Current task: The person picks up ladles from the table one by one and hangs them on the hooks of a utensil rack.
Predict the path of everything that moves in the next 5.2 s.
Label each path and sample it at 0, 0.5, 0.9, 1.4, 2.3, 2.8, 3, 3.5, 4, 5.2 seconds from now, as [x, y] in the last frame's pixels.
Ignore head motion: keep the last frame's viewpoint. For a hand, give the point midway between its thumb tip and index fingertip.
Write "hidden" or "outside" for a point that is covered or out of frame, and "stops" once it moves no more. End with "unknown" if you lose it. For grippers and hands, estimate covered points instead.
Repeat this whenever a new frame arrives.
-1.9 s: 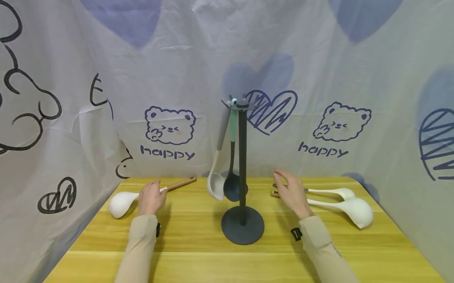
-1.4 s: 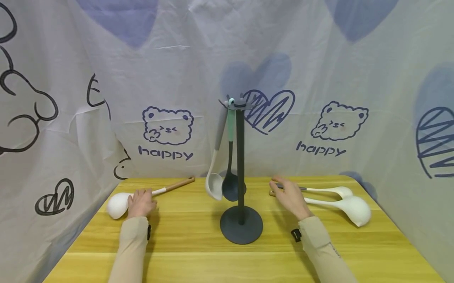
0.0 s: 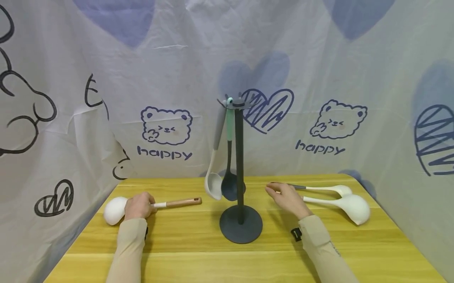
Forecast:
white ladle with wooden handle: [154, 205] [160, 188] [168, 178] [177, 170] [187, 163] [190, 163] [193, 163] [196, 163] [196, 163] [210, 158]
left hand: [158, 204] [164, 185] [171, 178] [181, 171] [190, 165] [193, 165] [196, 166] [199, 166] [199, 166] [211, 163]
right hand: [263, 184] [264, 182] [262, 180] [255, 170] [250, 144] [251, 130] [254, 119] [252, 99] [247, 100] [247, 101]

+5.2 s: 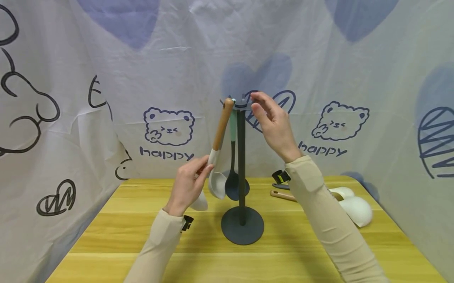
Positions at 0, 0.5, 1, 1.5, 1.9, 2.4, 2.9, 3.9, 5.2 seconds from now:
white ladle with wooden handle: [343, 205] [343, 205] [343, 205] [343, 205] [343, 205] [343, 205] [343, 205] [321, 203] [320, 200]
right hand: [249, 102] [249, 102] [248, 102] [253, 103] [255, 117] [255, 142] [258, 160] [293, 190] [301, 195]

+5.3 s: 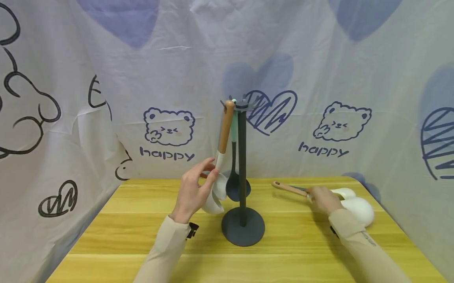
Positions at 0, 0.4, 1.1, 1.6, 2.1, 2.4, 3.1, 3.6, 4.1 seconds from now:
white ladle with wooden handle: [322, 201] [316, 192] [297, 181] [287, 166] [277, 158] [271, 153] [268, 146] stops
left hand: [216, 164] [212, 157] [212, 133] [220, 112] [231, 102] stops
right hand: [303, 194] [301, 185] [285, 171] [279, 160] [270, 151] [266, 146] [263, 139] stops

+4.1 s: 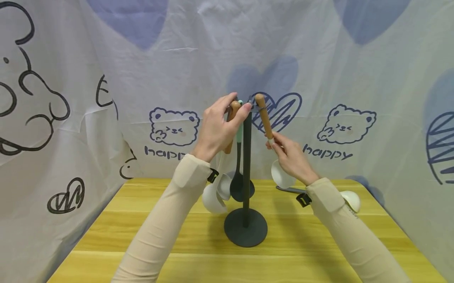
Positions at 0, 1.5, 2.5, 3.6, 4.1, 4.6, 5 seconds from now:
white ladle with wooden handle: [273, 146] [262, 151] stops
small white ladle with gray handle: [303, 192] [303, 192] [303, 192] [303, 192] [303, 192] [317, 193] [317, 193]
left hand: [240, 102] [241, 102] [240, 102] [230, 105] [227, 123] [221, 127] [222, 129]
right hand: [264, 139] [255, 146] [264, 156] [292, 176] [306, 186] [317, 190] [320, 193]

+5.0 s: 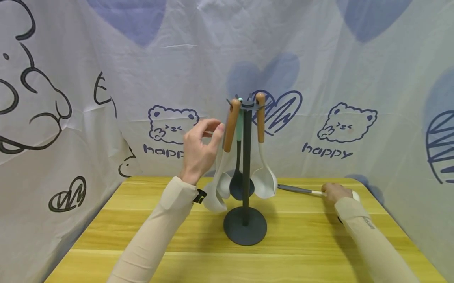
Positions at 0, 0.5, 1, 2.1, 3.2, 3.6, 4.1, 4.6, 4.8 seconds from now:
small white ladle with gray handle: [319, 193] [320, 194] [319, 192] [314, 172] [298, 158] [301, 152] [309, 149] [311, 147] [312, 146]
left hand: [222, 127] [220, 126] [218, 125] [223, 112] [232, 101] [236, 100] [237, 99] stops
right hand: [319, 192] [319, 194] [318, 192] [310, 174] [297, 157] [300, 153] [308, 148] [311, 146] [314, 144]

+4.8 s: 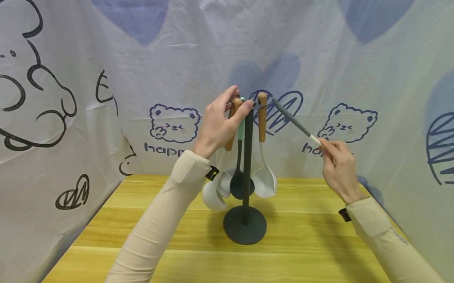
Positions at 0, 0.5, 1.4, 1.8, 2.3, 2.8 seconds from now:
small white ladle with gray handle: [316, 140] [314, 140] [300, 152] [287, 159] [282, 161] [279, 161]
right hand: [314, 143] [315, 143] [297, 155] [284, 165] [278, 169] [276, 170]

